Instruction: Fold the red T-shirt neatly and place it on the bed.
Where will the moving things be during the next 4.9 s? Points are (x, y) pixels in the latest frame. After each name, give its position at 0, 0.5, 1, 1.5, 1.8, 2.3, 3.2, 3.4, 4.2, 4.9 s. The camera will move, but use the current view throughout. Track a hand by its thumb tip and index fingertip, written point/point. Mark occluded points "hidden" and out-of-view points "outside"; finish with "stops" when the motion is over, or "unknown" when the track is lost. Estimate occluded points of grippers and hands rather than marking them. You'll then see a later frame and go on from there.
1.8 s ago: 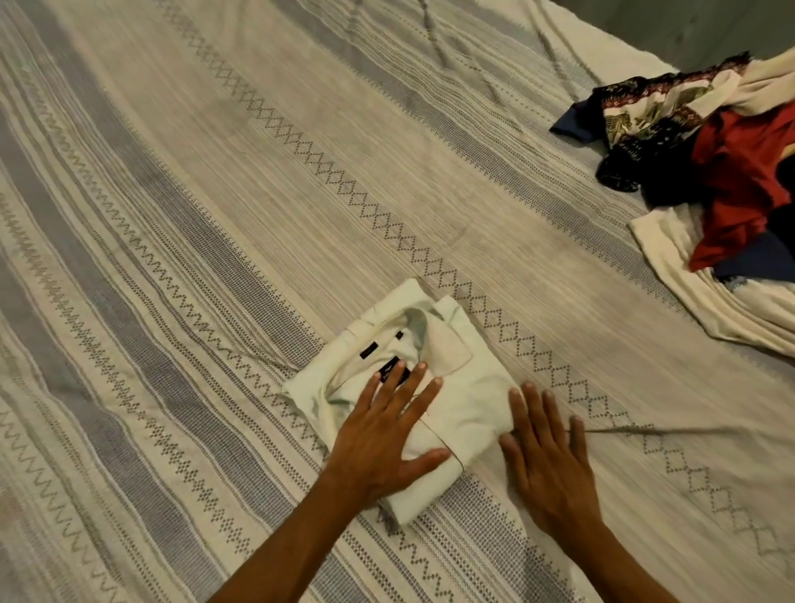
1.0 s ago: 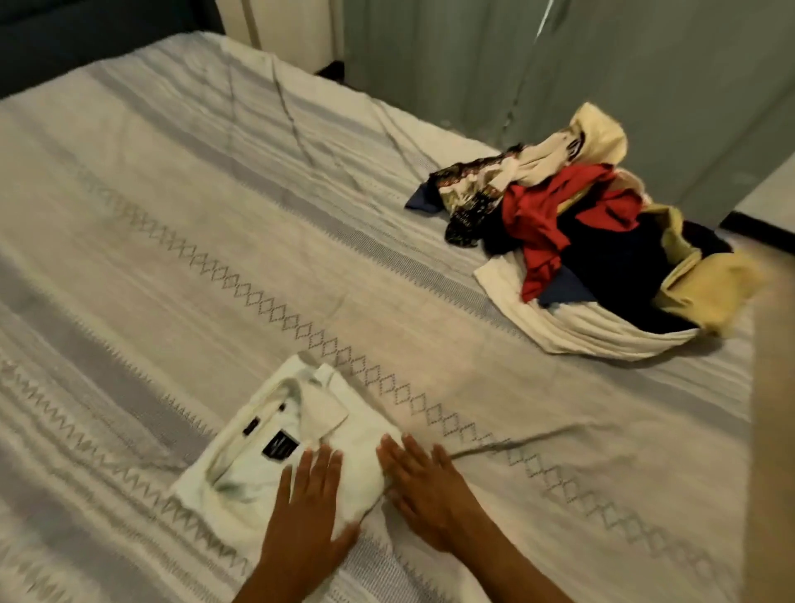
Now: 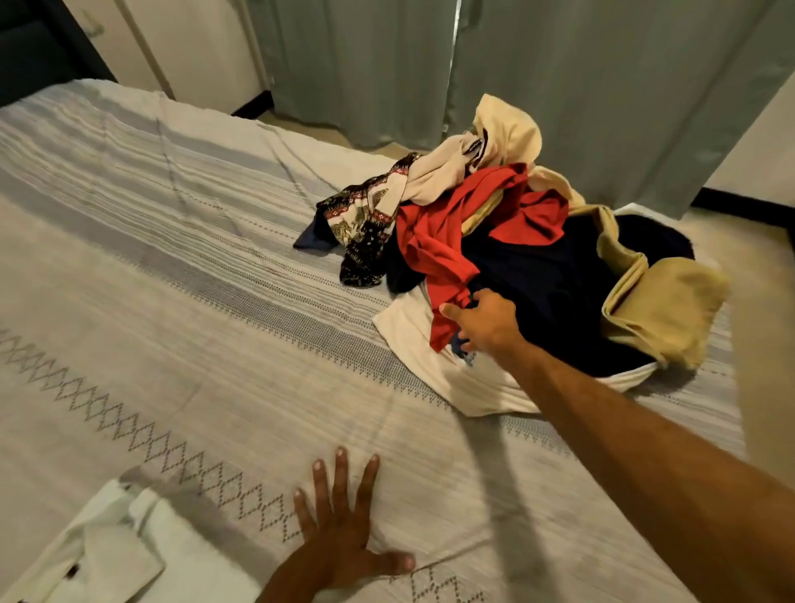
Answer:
red T-shirt: (462, 230) (454, 242) (446, 379) outside outside (477, 397) outside outside outside outside
left hand: (421, 555)/(376, 458) (419, 565)/(373, 456) (354, 528)/(373, 525) outside outside unknown
right hand: (438, 303)/(466, 311) (448, 339)/(459, 348) unknown

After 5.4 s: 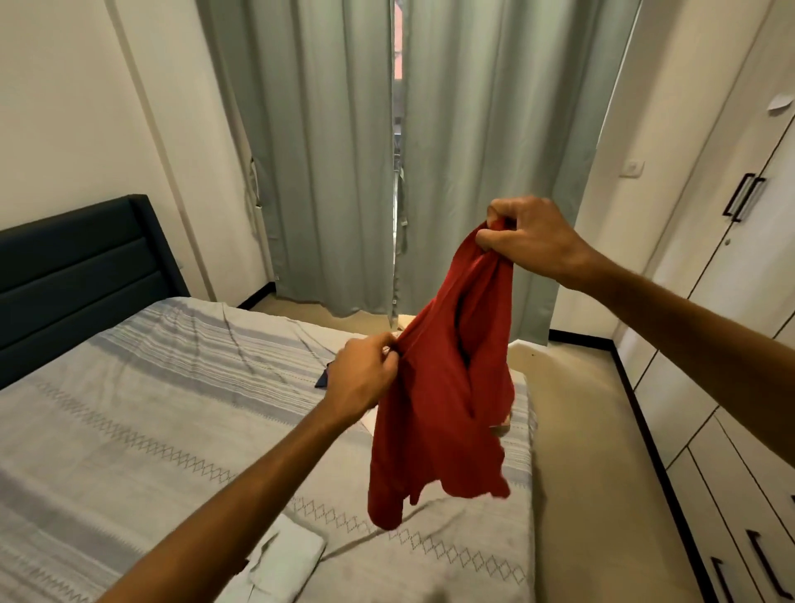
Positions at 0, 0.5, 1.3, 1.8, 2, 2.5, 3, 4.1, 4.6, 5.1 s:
red T-shirt: (445, 385) (461, 349) (466, 427) (455, 375) (435, 356) (407, 400) (427, 397) (502, 382) (466, 431) (452, 376)
left hand: (392, 344)/(398, 341) (442, 325)/(451, 316) (441, 310)/(449, 319) (392, 262)/(391, 266) (383, 258)/(382, 262) (347, 272)/(340, 288) (369, 334)/(373, 338) (390, 295)/(396, 310) (394, 308)/(386, 312) (384, 284)/(380, 284)
right hand: (481, 236)/(495, 244) (502, 193)/(516, 203) (564, 296)/(576, 268) (537, 321)/(531, 310) (529, 313)/(525, 322) (515, 277)/(513, 289) (513, 318)/(514, 325) (589, 311)/(583, 324) (560, 335)/(562, 345) (525, 306)/(529, 309)

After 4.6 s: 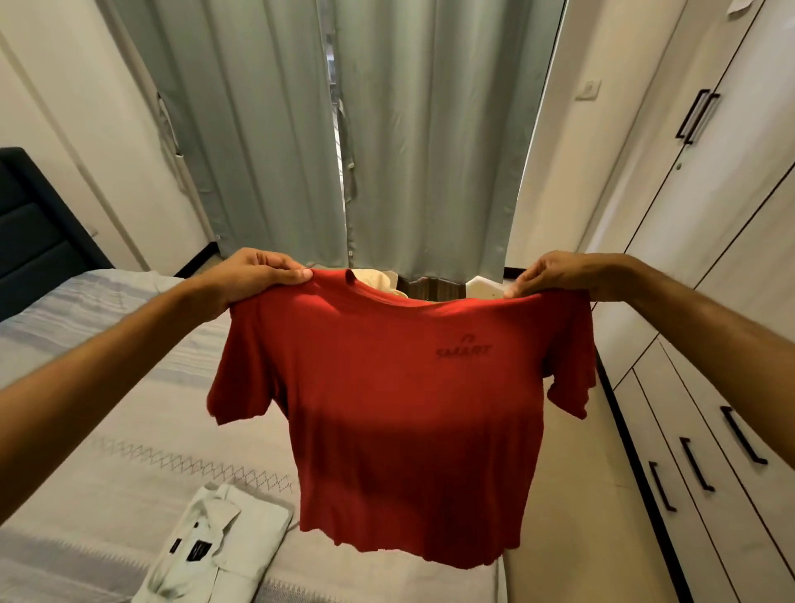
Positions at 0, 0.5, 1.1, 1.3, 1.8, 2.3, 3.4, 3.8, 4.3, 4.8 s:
red T-shirt: (412, 410) (398, 344) (383, 436) (378, 506) (375, 567) outside outside outside outside outside
left hand: (313, 279)/(310, 281) (309, 245)/(306, 245) (275, 505)/(288, 489) outside outside outside outside outside outside outside
right hand: (512, 291)/(515, 300) (475, 258)/(480, 260) (472, 499)/(458, 485) outside outside outside outside outside outside outside

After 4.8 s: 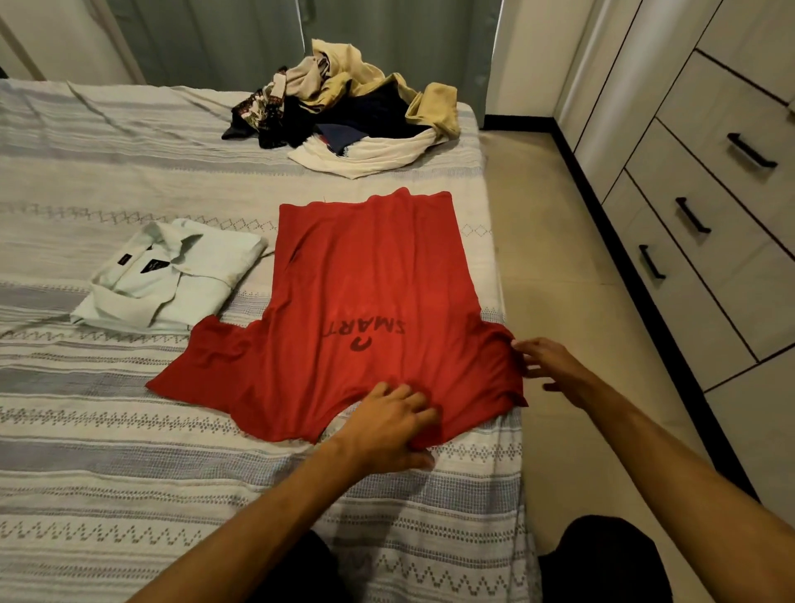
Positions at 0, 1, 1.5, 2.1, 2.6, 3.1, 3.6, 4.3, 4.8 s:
red T-shirt: (370, 317) (374, 325) (350, 302) (341, 275) (338, 256) (327, 256) (333, 267) (369, 262) (372, 264)
left hand: (431, 459)/(424, 421) (295, 341)/(292, 340) (268, 307)/(254, 316) (256, 307)/(245, 318) (249, 315)/(242, 317) (236, 322)/(231, 323) (237, 303)/(225, 327) (332, 329)/(326, 309) (331, 284)/(317, 287)
right hand: (513, 343)/(519, 349) (428, 290)/(430, 291) (288, 247)/(269, 247) (285, 210)/(296, 210) (287, 214)/(288, 205) (278, 190)/(280, 188) (279, 210)/(277, 209) (339, 187)/(338, 186) (323, 190)/(324, 188)

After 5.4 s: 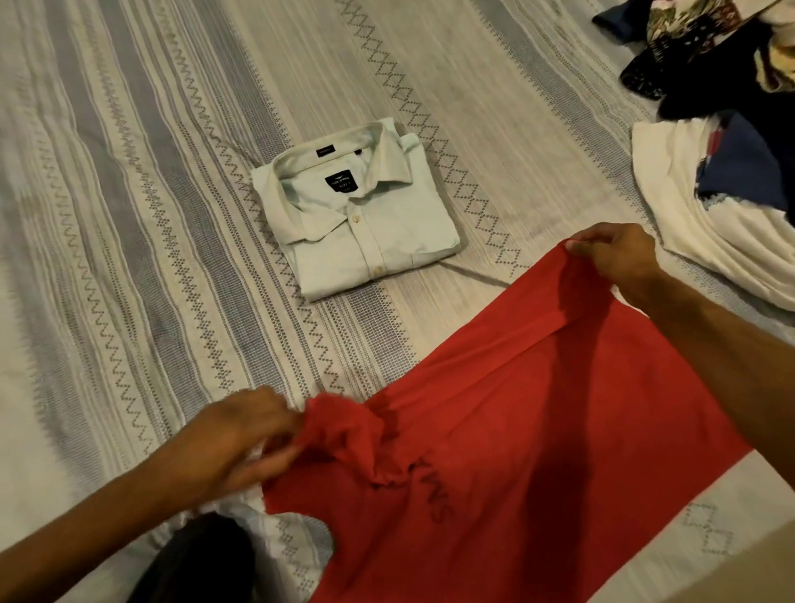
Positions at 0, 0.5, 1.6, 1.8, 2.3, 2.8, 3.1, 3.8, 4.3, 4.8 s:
red T-shirt: (509, 441) (508, 464) (495, 477) (495, 486) (493, 485) (486, 496) (496, 481) (502, 467) (498, 446) (500, 451)
left hand: (303, 458)/(298, 457) (296, 469)/(299, 449) (330, 589)/(331, 517) outside/(345, 544) outside/(384, 589) (313, 524)/(320, 510) (295, 481)/(284, 472) (330, 504)/(303, 474) (448, 417)/(441, 395) (457, 440)/(442, 440)
right hand: (566, 245)/(571, 239) (565, 252)/(566, 248) (413, 532)/(361, 492) (422, 535)/(406, 516) (429, 542)/(410, 520) (414, 507)/(406, 492) (382, 447)/(390, 433) (493, 393)/(487, 386) (559, 302)/(557, 307) (595, 301)/(595, 307)

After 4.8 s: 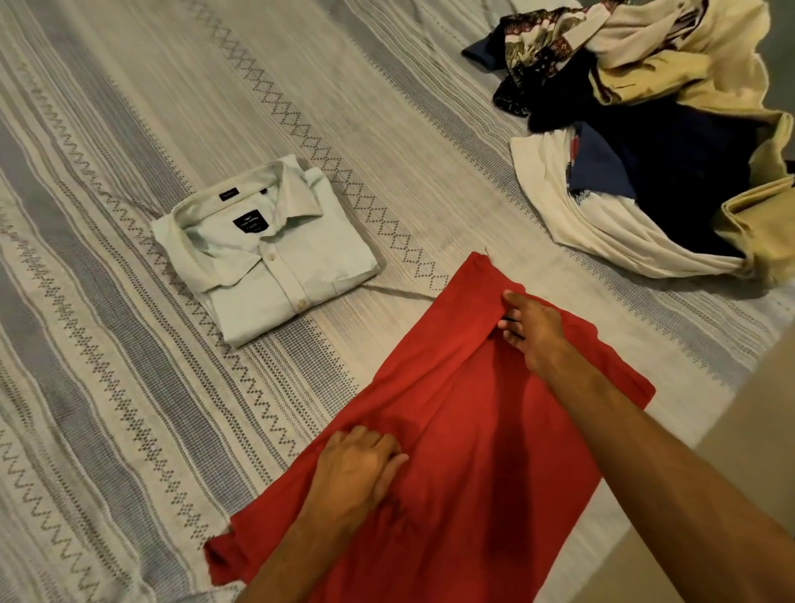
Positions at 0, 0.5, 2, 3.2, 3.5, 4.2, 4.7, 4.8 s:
red T-shirt: (447, 454) (453, 438) (454, 442) (451, 438) (447, 454) (449, 465) (466, 468) (460, 467)
left hand: (404, 454)/(392, 458) (353, 435)/(335, 434) (396, 478)/(392, 471) (336, 403)/(328, 402) (422, 457)/(419, 448) outside outside outside
right hand: (504, 298)/(506, 303) (482, 263)/(490, 269) (506, 284)/(514, 274) (478, 241)/(488, 239) (508, 304)/(525, 273) (633, 373)/(648, 384) (664, 401)/(641, 396) (655, 416)/(637, 401)

